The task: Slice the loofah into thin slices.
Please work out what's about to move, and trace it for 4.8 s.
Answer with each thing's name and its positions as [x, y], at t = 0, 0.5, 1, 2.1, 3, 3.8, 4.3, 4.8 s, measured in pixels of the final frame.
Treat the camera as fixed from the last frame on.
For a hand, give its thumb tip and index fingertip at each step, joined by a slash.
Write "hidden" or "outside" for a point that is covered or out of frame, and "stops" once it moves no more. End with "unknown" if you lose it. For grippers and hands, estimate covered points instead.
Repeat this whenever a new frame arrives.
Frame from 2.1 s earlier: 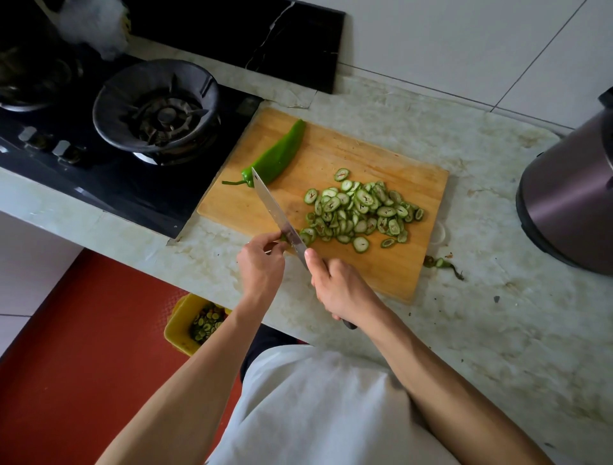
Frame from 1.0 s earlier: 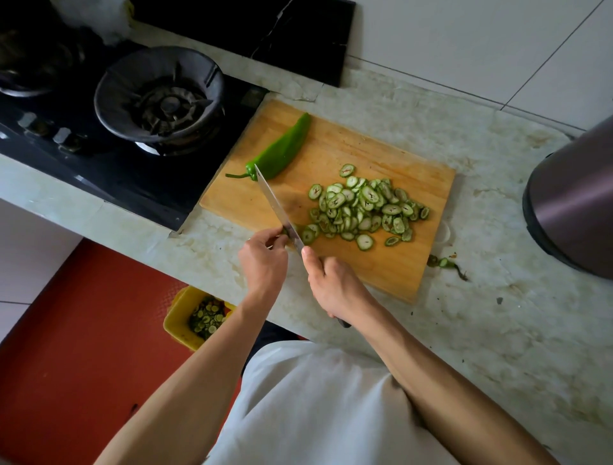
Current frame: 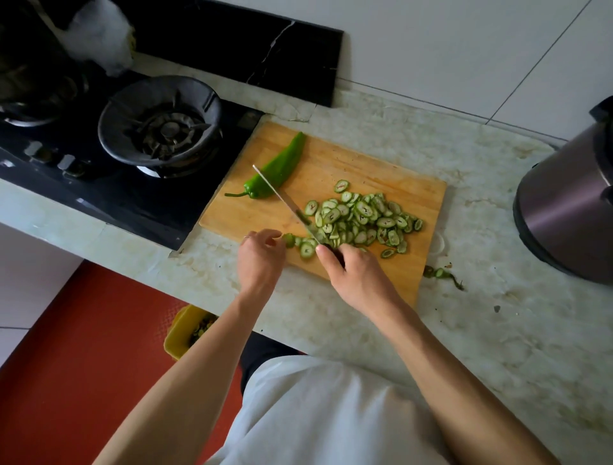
steel cleaver with black handle: [298, 216] [323, 228] [333, 222] [344, 227] [402, 211] [407, 200] [420, 206] [425, 201]
pile of loofah slices: [360, 221] [360, 221] [360, 221] [383, 217] [375, 221] [378, 209] stops
left hand: [279, 237]/[278, 232] [315, 239]/[319, 231] [280, 204]/[286, 191] [285, 219]/[283, 213] [376, 198]/[361, 188] [394, 203]/[366, 187] [383, 268]/[361, 194] [370, 190]/[349, 169]
right hand: [319, 246]/[336, 270] [338, 262]/[362, 256] [350, 253]/[363, 274] [367, 238]/[363, 271] [406, 240]/[409, 260] [416, 226]/[416, 253] [429, 237]/[421, 266] [430, 231]/[426, 262]

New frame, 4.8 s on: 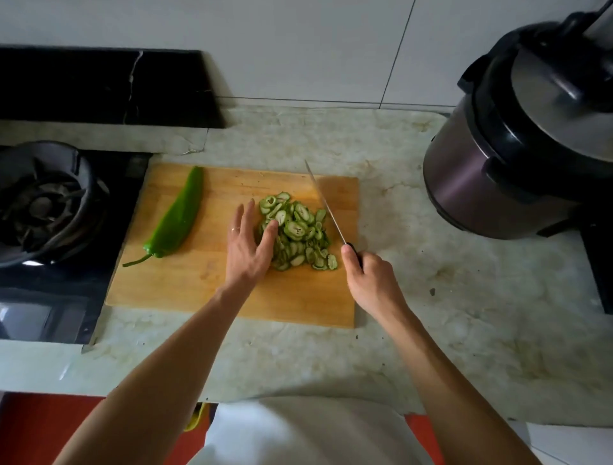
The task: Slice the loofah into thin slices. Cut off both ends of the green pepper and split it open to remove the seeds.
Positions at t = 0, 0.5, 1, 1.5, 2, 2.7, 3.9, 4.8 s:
steel cleaver with black handle: [331, 215] [338, 211] [333, 204] [268, 229] [215, 248] [209, 251] [172, 233] [138, 245]
long green pepper: [179, 217] [179, 217] [179, 217] [179, 217] [172, 218] [182, 240] [150, 262] [149, 264]
left hand: [272, 220]/[251, 198] [271, 201]/[267, 194] [257, 246]/[252, 234] [189, 283]/[192, 278] [168, 246]/[154, 221] [163, 263]/[200, 234] [162, 273]/[157, 243] [166, 266]/[160, 243]
right hand: [344, 245]/[350, 276] [352, 240]/[355, 271] [350, 236]/[350, 267] [288, 264]/[307, 295] [232, 279]/[254, 307] [219, 285]/[238, 314] [185, 266]/[198, 294] [162, 269]/[181, 300]

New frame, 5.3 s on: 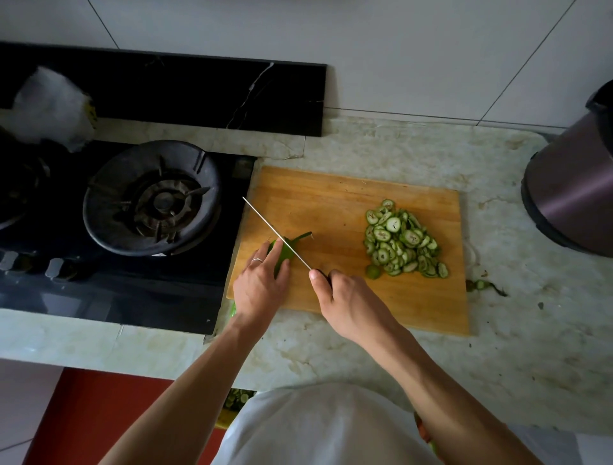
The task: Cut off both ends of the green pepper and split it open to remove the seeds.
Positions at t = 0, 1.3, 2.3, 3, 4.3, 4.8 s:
steel cleaver with black handle: [285, 243] [283, 240] [340, 236] [367, 240] [557, 271] [569, 264]
long green pepper: [270, 261] [271, 263] [260, 277] stops
green pepper stem end: hidden [303, 241] [309, 243] [322, 239] [487, 275] [485, 304]
left hand: [284, 260]/[281, 242] [285, 260]/[280, 242] [303, 246]/[302, 241] [322, 246]/[334, 244] [486, 279]/[486, 281] [481, 270]/[486, 264]
right hand: [312, 268]/[328, 292] [306, 265]/[316, 289] [365, 253]/[361, 291] [401, 260]/[388, 301] [578, 307]/[558, 344] [585, 310]/[584, 349]

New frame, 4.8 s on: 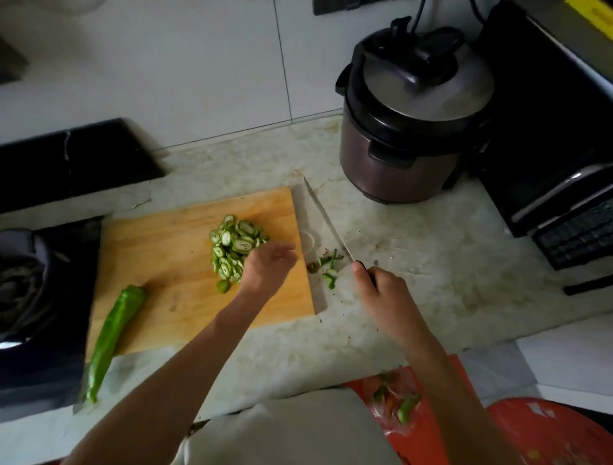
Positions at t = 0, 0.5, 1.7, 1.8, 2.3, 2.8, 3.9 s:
steel cleaver with black handle: [333, 230] [205, 254] [144, 270] [144, 272] [130, 267] [144, 274] [142, 279]
long green pepper: [111, 336] [116, 318] [155, 295] [158, 296] [115, 277] [146, 285] [136, 270]
left hand: [294, 255]/[295, 248] [139, 302]/[129, 293] [115, 288]/[120, 279] [119, 288]/[125, 276] [79, 280]/[50, 266] [120, 313]/[102, 311] [140, 275]/[138, 285]
right hand: [354, 264]/[364, 296] [229, 271]/[251, 297] [162, 286]/[184, 313] [163, 289]/[183, 316] [149, 284]/[175, 312] [163, 292]/[188, 316] [162, 293]/[172, 322]

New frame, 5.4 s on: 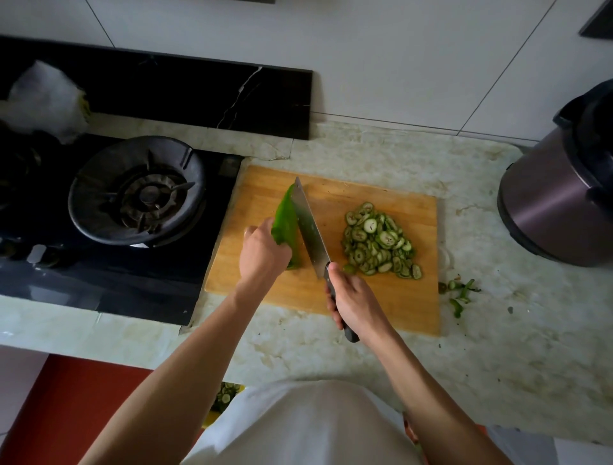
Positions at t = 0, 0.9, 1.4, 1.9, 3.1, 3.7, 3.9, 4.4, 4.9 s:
steel cleaver with black handle: [314, 242] [306, 240] [305, 241] [301, 235] [294, 229] [294, 225] [293, 224] [296, 229] [292, 230]
left hand: [279, 245]/[274, 222] [289, 229]/[276, 221] [287, 227]/[278, 215] [286, 230]/[282, 220] [282, 239]/[272, 202] [285, 237]/[273, 203] [286, 237]/[274, 203] [285, 236]/[272, 204] [278, 239]/[280, 211]
right hand: [330, 263]/[326, 296] [322, 261]/[320, 297] [323, 264]/[323, 298] [316, 261]/[317, 297] [309, 257]/[313, 288] [306, 252]/[309, 283] [306, 255]/[310, 280] [307, 266]/[310, 290] [306, 267]/[304, 285]

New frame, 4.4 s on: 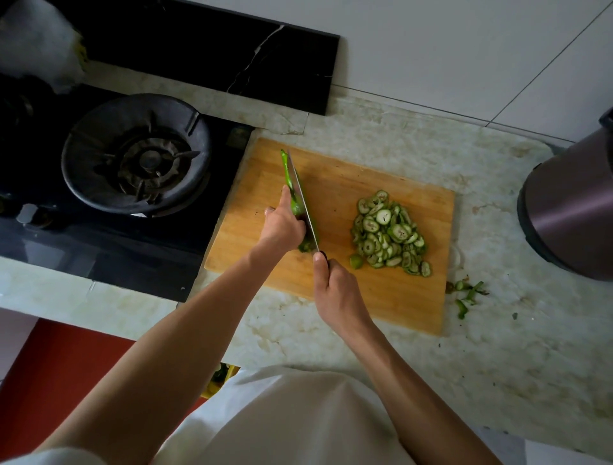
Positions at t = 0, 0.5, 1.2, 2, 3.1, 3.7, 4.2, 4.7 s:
steel cleaver with black handle: [306, 215] [302, 215] [302, 197] [308, 196] [298, 194] [301, 186] [319, 189] [326, 187]
long green pepper: [295, 203] [294, 205] [298, 203] [300, 196] [304, 205] [310, 205] [318, 215] [312, 216]
left hand: [293, 219]/[281, 183] [285, 222]/[289, 192] [288, 223]/[287, 187] [290, 223]/[302, 188] [288, 217]/[291, 182] [288, 219]/[294, 182] [291, 192]/[293, 164] [291, 201]/[293, 185]
right hand: [315, 256]/[316, 281] [314, 255]/[309, 273] [310, 239]/[302, 253] [311, 235]/[301, 256] [309, 222]/[313, 258] [313, 215]/[315, 245] [330, 216]/[329, 249] [339, 212]/[337, 250]

